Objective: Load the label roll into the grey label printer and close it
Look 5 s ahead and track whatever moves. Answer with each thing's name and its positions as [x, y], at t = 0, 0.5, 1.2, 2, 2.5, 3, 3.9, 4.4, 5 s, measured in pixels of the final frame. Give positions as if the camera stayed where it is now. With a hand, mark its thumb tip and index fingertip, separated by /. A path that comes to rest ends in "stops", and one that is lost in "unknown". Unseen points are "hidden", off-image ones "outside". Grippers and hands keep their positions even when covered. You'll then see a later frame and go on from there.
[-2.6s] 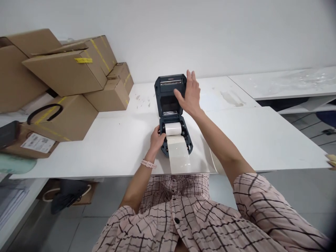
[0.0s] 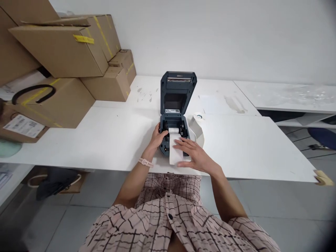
grey label printer: [175, 120] [175, 120] [175, 123] [176, 133] [176, 132] [177, 132] [177, 122] stops
small white paper roll with black core: [174, 132] [174, 131] [174, 131] [174, 131] [174, 131] [174, 131] [174, 131] [173, 131] [223, 137]
left hand: [168, 131]/[163, 122] [169, 131]/[164, 122] [175, 154]/[159, 137] [172, 144]/[163, 134] [175, 158]/[175, 170] [177, 159]/[172, 171] [165, 123]/[157, 111] [165, 132]/[158, 117] [165, 131]/[155, 117]
right hand: [176, 165]/[172, 147] [181, 154]/[174, 150] [200, 68]/[188, 64] [184, 143]/[191, 132] [184, 143]/[191, 132] [181, 145]/[191, 130] [200, 108]/[205, 92] [173, 130]/[170, 131] [219, 142]/[212, 135]

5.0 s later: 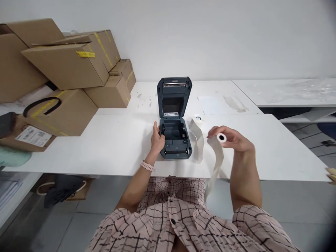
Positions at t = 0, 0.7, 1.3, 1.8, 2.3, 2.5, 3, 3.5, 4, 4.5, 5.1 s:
grey label printer: [174, 124] [174, 124] hidden hidden hidden [174, 122] [174, 122] [175, 133] stops
wide white label roll: [197, 122] [197, 122] [177, 123] [173, 130] stops
small white paper roll with black core: [220, 138] [208, 133] stops
right hand: [218, 143]/[210, 136] [207, 128]/[204, 115] [180, 129]/[170, 105] [172, 138]/[158, 120] [173, 152]/[167, 143] [172, 161]/[166, 148] [195, 88]/[191, 77] [192, 123]/[183, 116] [184, 143]/[190, 131] [184, 144]/[190, 132] [182, 146]/[187, 132]

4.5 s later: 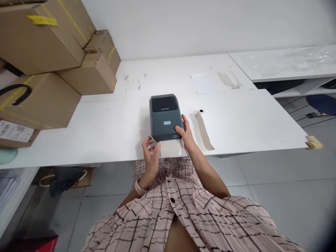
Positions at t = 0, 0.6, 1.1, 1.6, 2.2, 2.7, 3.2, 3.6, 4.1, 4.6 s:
grey label printer: [166, 118] [166, 117] [165, 117] [166, 116] [164, 104] [165, 105] [164, 103] [165, 106] stops
wide white label roll: [164, 114] [164, 114] [164, 114] [164, 114] [164, 114] [164, 114] [164, 111] [188, 93] [184, 99] [184, 99]
small white paper roll with black core: [201, 112] [201, 112] [201, 112] [201, 112] [201, 112] [201, 112] [201, 112] [201, 112] [201, 112] [166, 111]
left hand: [159, 140]/[152, 135] [167, 147]/[165, 153] [157, 134]/[149, 124] [146, 131]/[148, 119] [156, 119]/[151, 108] stops
right hand: [176, 125]/[182, 114] [173, 128]/[177, 112] [171, 131]/[175, 115] [189, 126]/[188, 114] [168, 69]/[181, 46] [161, 107]/[154, 90] [168, 120]/[151, 99] [187, 96]/[187, 78] [200, 105]/[197, 97] [170, 115]/[163, 110]

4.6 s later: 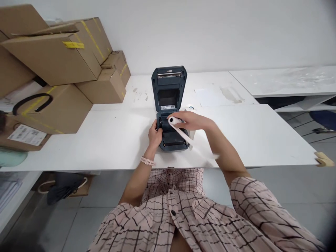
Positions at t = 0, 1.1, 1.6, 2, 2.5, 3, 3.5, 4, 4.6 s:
grey label printer: [171, 116] [171, 116] [171, 115] [172, 115] [173, 117] [173, 128] [172, 129] [173, 129] [174, 123]
small white paper roll with black core: [173, 121] [171, 129] stops
left hand: [162, 129]/[159, 117] [165, 127]/[158, 118] [166, 128]/[159, 119] [172, 143]/[159, 132] [159, 143]/[155, 134] [167, 137]/[159, 127] [171, 153]/[167, 156] [166, 154]/[167, 161] [152, 115]/[153, 106]
right hand: [176, 125]/[170, 120] [172, 144]/[167, 141] [170, 149]/[165, 143] [188, 118]/[185, 107] [194, 81]/[181, 79] [181, 132]/[188, 120] [181, 132]/[187, 121] [174, 139]/[173, 129] [198, 108]/[192, 94]

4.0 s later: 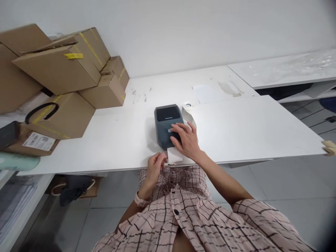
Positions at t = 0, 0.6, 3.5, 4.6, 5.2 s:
grey label printer: [169, 126] [169, 120] [169, 113] [168, 112] [167, 110]
wide white label roll: [187, 109] [187, 109] [190, 103] [168, 120] [168, 120]
left hand: [164, 150]/[166, 157] [147, 113]/[148, 105] [159, 127]/[155, 117] [159, 125]/[156, 116] [165, 130]/[156, 123]
right hand: [171, 135]/[169, 126] [190, 103]/[185, 90] [189, 108]/[187, 101] [169, 138]/[164, 130] [169, 146]/[165, 136]

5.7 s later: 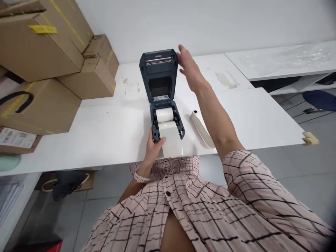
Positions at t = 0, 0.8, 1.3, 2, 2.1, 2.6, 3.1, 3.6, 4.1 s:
grey label printer: [164, 105] [167, 116] [167, 119] [167, 118] [167, 118] [167, 119] [167, 119] [167, 119] [168, 115]
left hand: [166, 136]/[154, 124] [158, 131]/[151, 122] [159, 131]/[155, 124] [160, 130]/[157, 124] [160, 130]/[157, 124] [166, 144]/[163, 147] [164, 146]/[161, 155] [158, 133]/[151, 123] [147, 122]/[148, 110]
right hand: [183, 49]/[177, 46] [180, 131]/[182, 114] [181, 126]/[183, 115] [181, 128]/[183, 117] [181, 129]/[184, 117] [181, 128]/[182, 117] [176, 131]/[177, 116] [183, 128]/[185, 115] [190, 114]/[185, 103]

